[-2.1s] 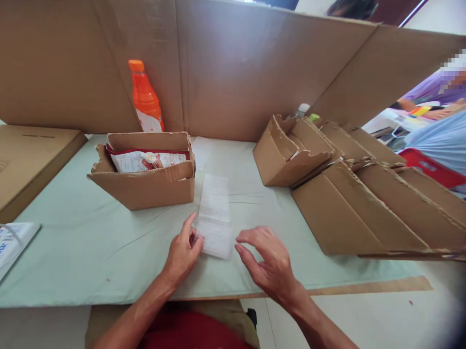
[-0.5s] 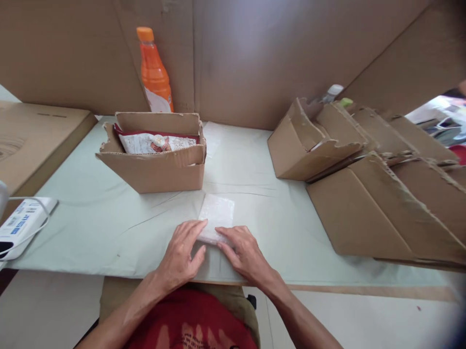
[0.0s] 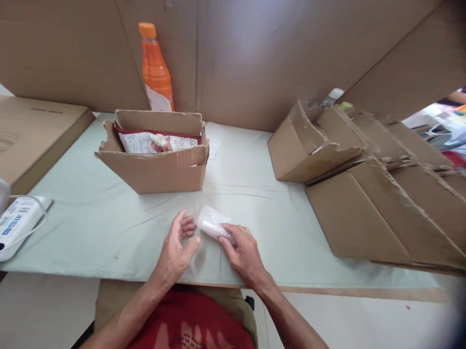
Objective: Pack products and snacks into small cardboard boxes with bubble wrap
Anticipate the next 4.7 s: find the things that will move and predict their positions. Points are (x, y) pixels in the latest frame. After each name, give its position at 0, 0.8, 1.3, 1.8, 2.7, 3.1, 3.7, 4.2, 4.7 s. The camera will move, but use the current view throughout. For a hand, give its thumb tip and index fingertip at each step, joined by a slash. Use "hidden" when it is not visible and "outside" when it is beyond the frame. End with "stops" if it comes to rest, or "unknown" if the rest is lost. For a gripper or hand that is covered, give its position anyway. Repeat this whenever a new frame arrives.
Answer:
small cardboard box with snack bags: (156, 158) (166, 155) (161, 150) (157, 163) (307, 215) (315, 229) (351, 217) (368, 218) (368, 218)
bubble wrap sheet: (215, 224) (237, 131) (166, 158) (161, 159) (291, 211) (306, 212) (345, 204) (364, 206) (360, 202)
left hand: (198, 233)/(189, 210) (124, 167)/(107, 134) (123, 171)/(97, 140) (134, 187)/(123, 175) (240, 229)/(239, 214) (268, 236)/(266, 220) (307, 237)/(302, 206) (283, 290)/(304, 281) (283, 281)/(295, 276)
right hand: (220, 239)/(215, 230) (228, 138)/(228, 140) (166, 150)/(165, 154) (201, 188)/(203, 168) (315, 259)/(305, 232) (307, 261)/(363, 257) (323, 266)/(362, 258) outside (381, 192)/(374, 183)

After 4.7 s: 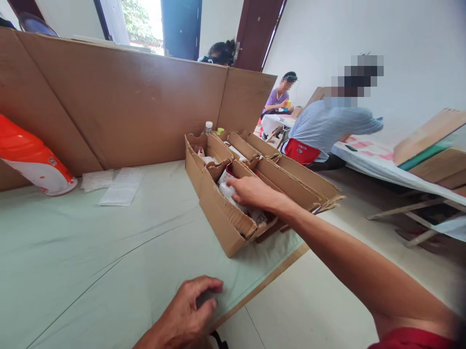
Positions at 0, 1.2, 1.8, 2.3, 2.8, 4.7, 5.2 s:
bubble wrap sheet: (233, 197) (114, 172) stops
bubble wrap sheet: hidden hidden (212, 226) (114, 248) (107, 223) (139, 163) (139, 163)
left hand: (212, 303)/(222, 287) (159, 215)/(156, 208) (215, 205)/(207, 184) (110, 247)/(109, 229) (98, 206)/(98, 196) (158, 208)/(156, 206) (155, 217)/(154, 215)
right hand: (238, 185)/(234, 181) (242, 182)/(241, 187) (247, 188)/(238, 184) (269, 173)/(270, 173) unknown

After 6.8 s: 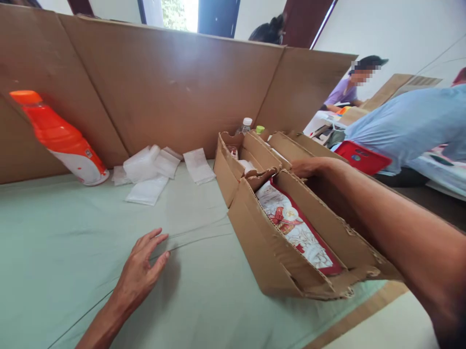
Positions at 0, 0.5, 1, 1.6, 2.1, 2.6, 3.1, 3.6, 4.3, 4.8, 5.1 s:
small cardboard box with snack bags: (295, 237) (295, 237) (295, 237) (295, 237) (295, 237) (295, 237) (295, 237) (295, 237) (295, 237) (271, 230) (213, 337)
bubble wrap sheet: (198, 166) (198, 166) (198, 166) (198, 166) (194, 174) (168, 187) (166, 184) (164, 177) (162, 190) stops
bubble wrap sheet: hidden (284, 113) (133, 163) stops
bubble wrap sheet: hidden hidden hidden (181, 105) (101, 168) stops
left hand: (166, 251)/(168, 238) (147, 254)/(152, 239) (149, 243)/(155, 235) (149, 243)/(156, 235) (149, 242)/(156, 234) (148, 242)/(156, 234) (148, 241)/(155, 234) (149, 242)/(156, 235) outside/(139, 348) outside outside

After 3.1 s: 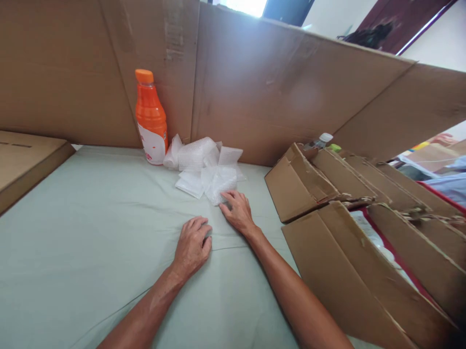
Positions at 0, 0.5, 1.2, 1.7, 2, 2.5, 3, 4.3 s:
small cardboard box with snack bags: (358, 273) (358, 273) (358, 273) (354, 275) outside outside (143, 247) (152, 240)
bubble wrap sheet: (221, 183) (220, 176) (223, 190) (223, 190) (223, 190) (223, 190) (223, 190) (239, 253)
left hand: (206, 237)/(212, 232) (206, 238)/(212, 233) outside/(202, 342) outside outside outside (122, 288)/(110, 265) (130, 276)/(109, 255)
right hand: (221, 204)/(219, 194) (210, 191)/(209, 184) outside/(212, 342) (389, 315)/(385, 312) unknown

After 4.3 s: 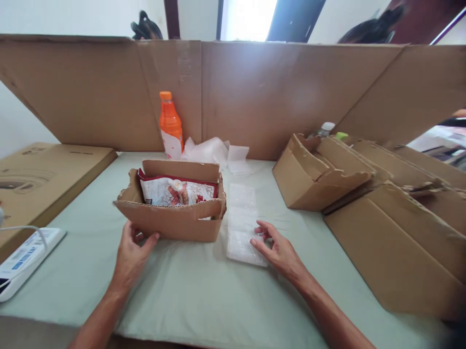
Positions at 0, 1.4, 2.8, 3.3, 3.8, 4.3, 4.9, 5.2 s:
small cardboard box with snack bags: (173, 206) (179, 203) (179, 203) (179, 203) (179, 203) (171, 191) (185, 197) (210, 226)
bubble wrap sheet: (244, 228) (241, 265) (238, 290) (229, 287) (257, 253) (181, 198) (181, 192) (210, 227)
left hand: (158, 231)/(144, 219) (220, 288)/(225, 258) (220, 316)/(229, 289) (217, 300)/(202, 260) (179, 254)/(173, 225) (150, 215)/(149, 188) (160, 212)/(150, 193) (172, 295)/(153, 252)
right hand: (253, 238)/(254, 222) (264, 340)/(254, 316) (249, 324)/(239, 308) (246, 315)/(239, 301) (266, 272)/(264, 266) (188, 195)/(188, 198) (223, 220)/(224, 206) (243, 229)/(241, 212)

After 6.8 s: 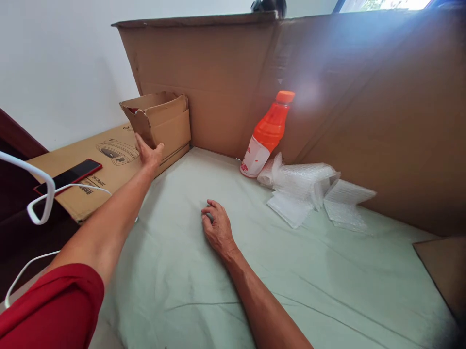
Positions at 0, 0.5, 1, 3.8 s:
small cardboard box with snack bags: (159, 124) (192, 147) stops
small cardboard box with torn edges: (446, 276) (446, 276) outside (311, 292)
left hand: (159, 137)/(150, 132) (206, 222)/(205, 206) (235, 296)/(230, 263) outside
right hand: (206, 217)/(199, 214) (192, 253)/(192, 245) outside unknown

